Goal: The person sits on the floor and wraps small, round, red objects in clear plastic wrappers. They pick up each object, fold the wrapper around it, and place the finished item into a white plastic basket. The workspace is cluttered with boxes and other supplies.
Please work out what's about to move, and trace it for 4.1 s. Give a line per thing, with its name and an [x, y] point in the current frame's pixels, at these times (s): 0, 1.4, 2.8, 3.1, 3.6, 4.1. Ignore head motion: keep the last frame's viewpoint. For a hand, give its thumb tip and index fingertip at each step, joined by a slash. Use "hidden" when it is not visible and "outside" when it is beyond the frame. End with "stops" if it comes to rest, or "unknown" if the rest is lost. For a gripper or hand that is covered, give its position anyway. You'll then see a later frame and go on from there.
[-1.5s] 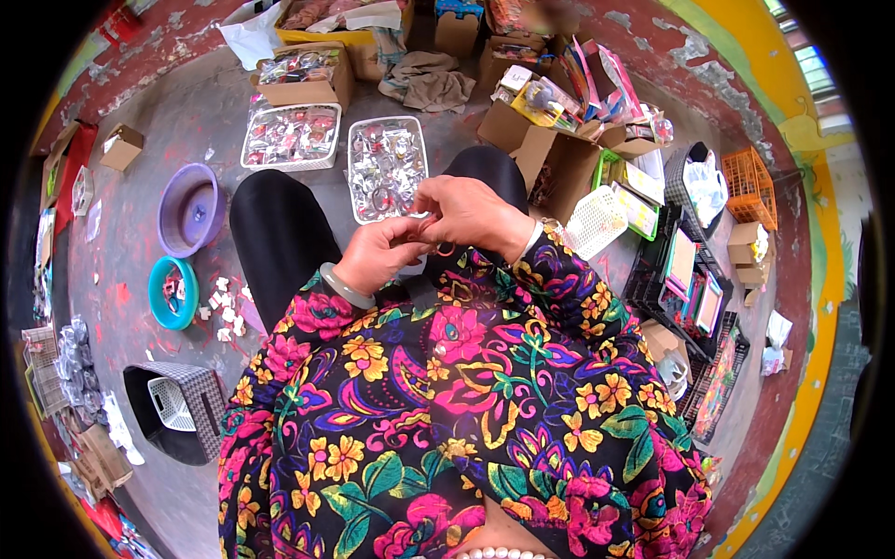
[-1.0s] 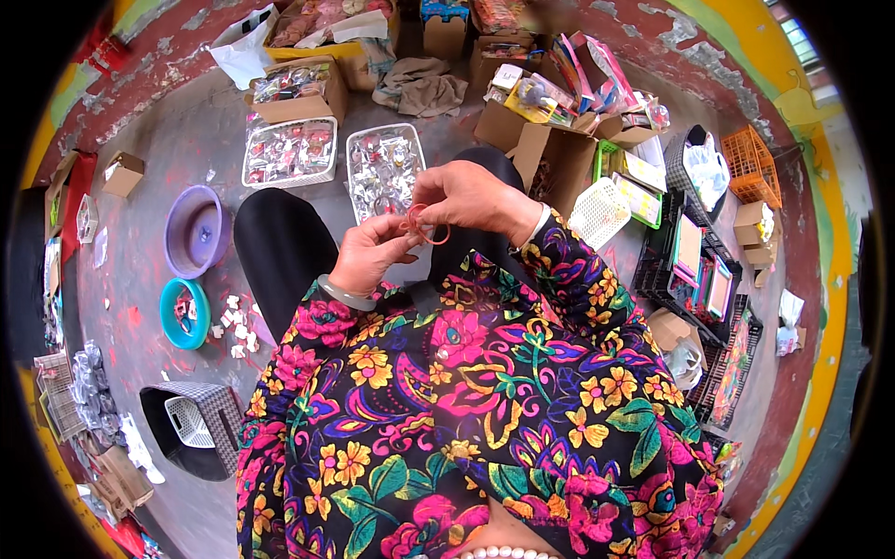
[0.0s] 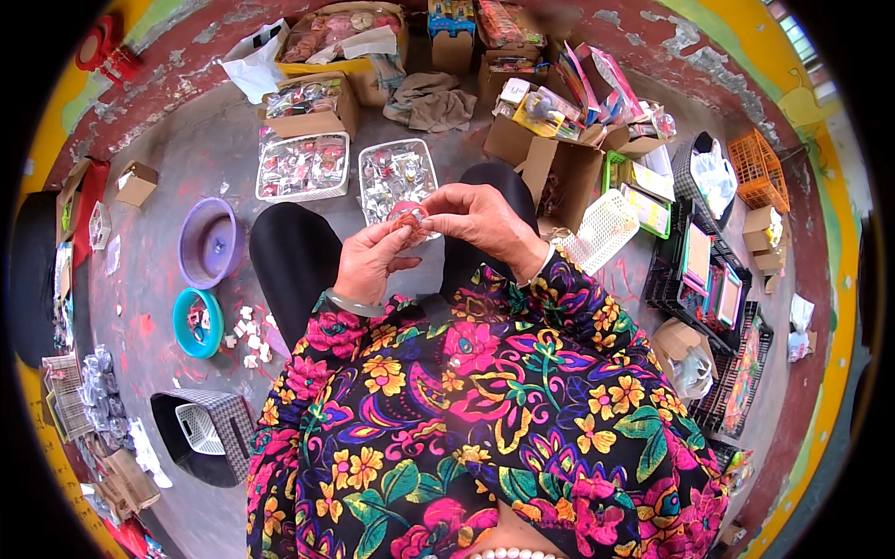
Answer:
red cord bracelet: [410, 221] [424, 252] [422, 233] [434, 232] [420, 220] [425, 227]
small clear plastic bag: [414, 245] [421, 266] [419, 247] [432, 238] [418, 222] [420, 237]
thin red backing strip: [407, 208] [426, 230] [416, 201] [433, 196] [414, 174] [417, 192]
left hand: [400, 229]/[412, 221] [384, 236]/[420, 221] [401, 222]/[417, 208] [412, 226]/[430, 214] [407, 227]/[417, 215] [407, 225]/[419, 215]
right hand: [428, 220]/[422, 213] [466, 242]/[478, 230] [444, 225]/[443, 221] [464, 199]/[451, 199] [442, 222]/[438, 223] [444, 227]/[442, 222]

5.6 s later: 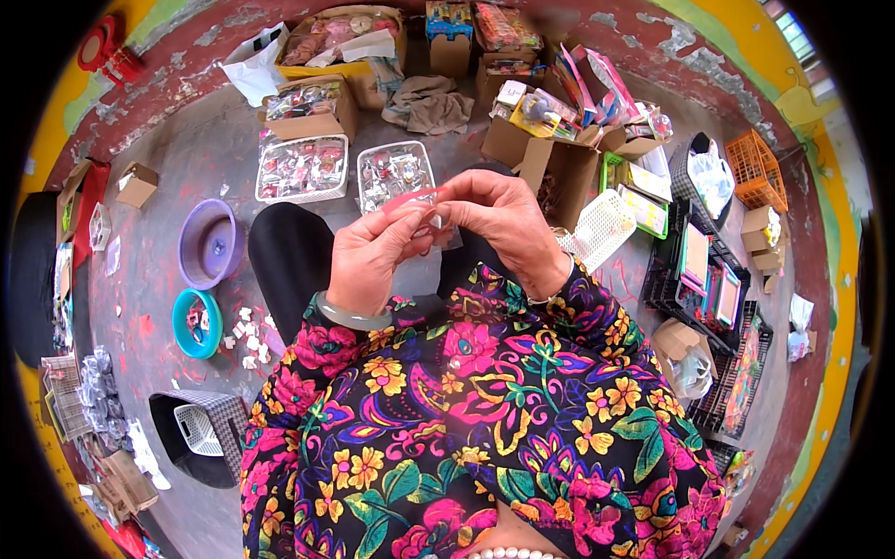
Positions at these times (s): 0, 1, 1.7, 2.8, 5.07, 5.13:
small clear plastic bag: [425, 232] [424, 228] hidden hidden [453, 245] [452, 243]
thin red backing strip: [415, 197] [422, 203] hidden hidden [543, 247] [558, 252]
left hand: [405, 215]/[423, 206] [401, 215]/[419, 209] [433, 246]/[441, 243] [431, 249]/[441, 246] [423, 240]/[441, 236] [421, 240]/[440, 236]
right hand: [447, 205]/[441, 200] [455, 209]/[453, 204] [444, 239]/[442, 229] [449, 245]/[449, 237] [561, 252]/[560, 251] [576, 257]/[573, 255]

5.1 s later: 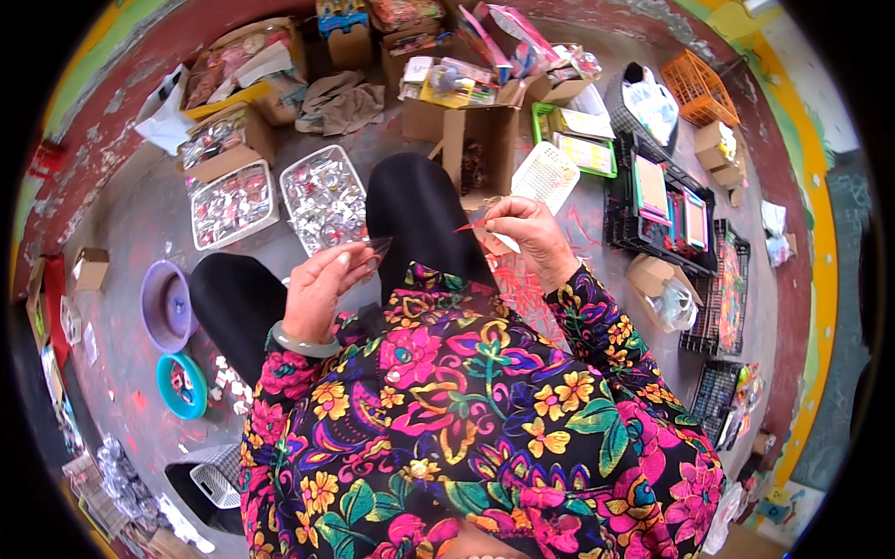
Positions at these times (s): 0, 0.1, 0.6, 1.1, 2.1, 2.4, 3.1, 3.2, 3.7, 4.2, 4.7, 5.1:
thin red backing strip: [471, 225] [489, 225] [561, 267] hidden hidden hidden hidden hidden hidden hidden hidden hidden
right hand: [492, 225]/[491, 223] [510, 226]/[507, 224] [570, 268]/[568, 265] [568, 280]/[567, 277] [583, 276]/[574, 283] [560, 233]/[555, 241] [369, 235]/[366, 235] [371, 234]/[368, 234] [382, 237]/[368, 232] [386, 239]/[368, 238] [384, 225]/[365, 214] [366, 240]/[360, 238]

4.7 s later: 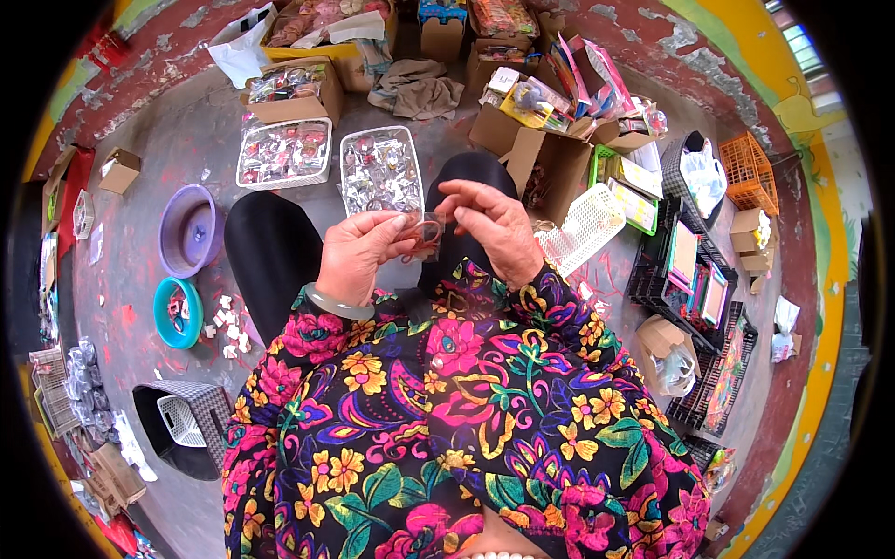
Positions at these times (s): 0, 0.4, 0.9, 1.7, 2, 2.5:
red cord bracelet: [424, 238] [425, 243] [433, 248] [401, 264] [390, 206] hidden
small clear plastic bag: [424, 238] [425, 240] [430, 245] [396, 258] [389, 205] [411, 173]
left hand: [395, 220]/[406, 217] [402, 221]/[414, 218] [397, 222]/[409, 213] [381, 261]/[381, 255] [361, 274]/[361, 274] [379, 283]/[377, 282]
right hand: [457, 216]/[442, 200] [439, 225]/[431, 221] [450, 223]/[446, 223] [409, 256]/[409, 248] [385, 184]/[385, 186] [405, 161]/[406, 161]

